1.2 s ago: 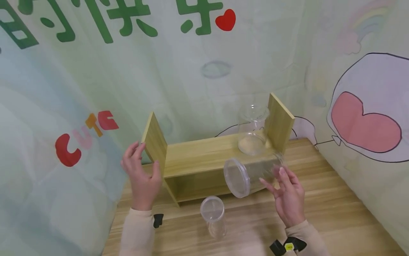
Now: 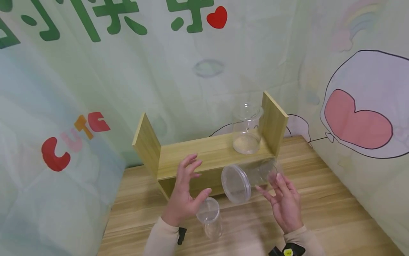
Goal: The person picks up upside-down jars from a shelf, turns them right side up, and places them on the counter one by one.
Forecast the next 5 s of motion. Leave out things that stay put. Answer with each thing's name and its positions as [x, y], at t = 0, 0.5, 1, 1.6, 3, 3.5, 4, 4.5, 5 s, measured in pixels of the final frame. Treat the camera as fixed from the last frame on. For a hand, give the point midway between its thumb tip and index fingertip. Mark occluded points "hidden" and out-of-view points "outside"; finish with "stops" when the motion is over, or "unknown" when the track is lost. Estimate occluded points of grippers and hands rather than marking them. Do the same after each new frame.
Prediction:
clear plastic jar with lid: [252, 180] [252, 181] [252, 183] [255, 184] [255, 186] [256, 190] [255, 194] [257, 196] [258, 197]
left hand: [199, 174] [224, 182] [235, 188] [239, 188] [241, 187] [243, 189] [245, 191] [246, 192] [248, 193]
right hand: [268, 174] [268, 175] [268, 179] [270, 180] [280, 165] [280, 141] [278, 129] [277, 119] [274, 118]

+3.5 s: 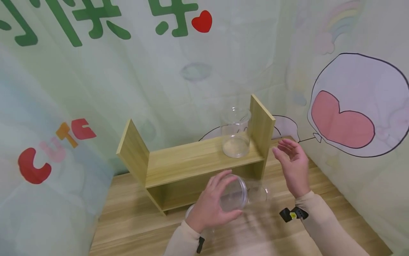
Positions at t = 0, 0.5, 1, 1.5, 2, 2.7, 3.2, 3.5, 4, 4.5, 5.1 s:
clear plastic jar with lid: [245, 194] [245, 198] [247, 200] [248, 200] [251, 205] [253, 205] [253, 205] [254, 206] [259, 208] [261, 209] [263, 210]
left hand: [232, 193] [234, 195] [235, 196] [237, 198] [242, 201] [249, 201] [253, 200] [254, 201] [259, 202] [262, 205] [263, 204]
right hand: [268, 144] [266, 131] [264, 122] stops

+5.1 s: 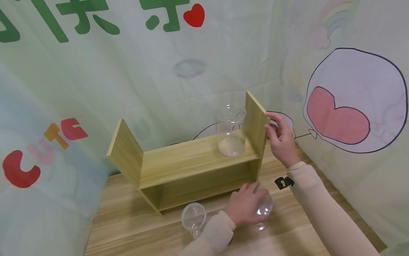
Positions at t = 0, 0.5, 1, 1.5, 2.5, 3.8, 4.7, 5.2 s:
left hand: [259, 203] [259, 204] [260, 196] [249, 172] [227, 145] [225, 120] [224, 124] [220, 124]

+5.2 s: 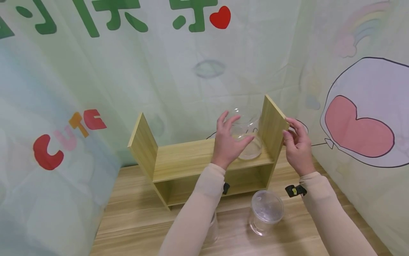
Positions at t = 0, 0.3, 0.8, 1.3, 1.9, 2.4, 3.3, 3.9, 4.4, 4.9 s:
clear plastic jar with lid: [246, 133] [243, 133] [241, 134] [240, 136] [239, 139] [239, 140] [240, 146] stops
left hand: [239, 126] [233, 125] [228, 126] [225, 128] [219, 131] [214, 132] [212, 136] stops
right hand: [276, 124] [276, 124] [276, 124] [275, 125] [275, 129] [274, 136] [272, 146] [258, 151] [254, 152] [254, 152]

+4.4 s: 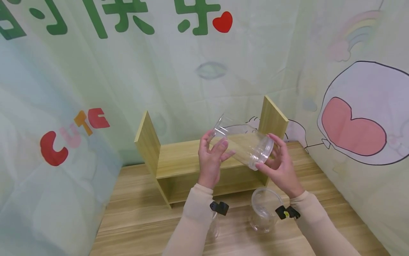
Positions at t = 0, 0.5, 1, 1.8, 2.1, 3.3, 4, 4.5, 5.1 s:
clear plastic jar with lid: [243, 143] [243, 144] [244, 145] [249, 150] [251, 153] [248, 178] [247, 190] [245, 202] [246, 208]
left hand: [213, 136] [214, 136] [213, 139] [204, 140] [203, 141] [202, 147] stops
right hand: [254, 149] [255, 149] [258, 148] [265, 147] [268, 149] [262, 162] [256, 173] [250, 185] [250, 188]

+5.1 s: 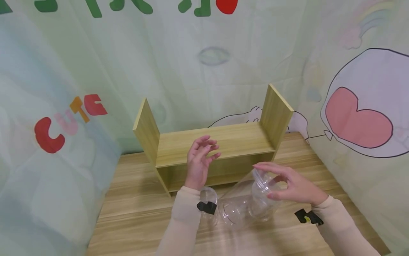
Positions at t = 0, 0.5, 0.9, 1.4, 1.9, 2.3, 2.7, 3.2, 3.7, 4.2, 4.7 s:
clear plastic jar with lid: [247, 199] [246, 205] [243, 211] [240, 218] [236, 224] stops
right hand: [251, 180] [248, 187] [242, 194] [234, 202] [230, 208] [227, 212] [225, 214] [223, 218] [223, 220] [221, 224] [221, 225]

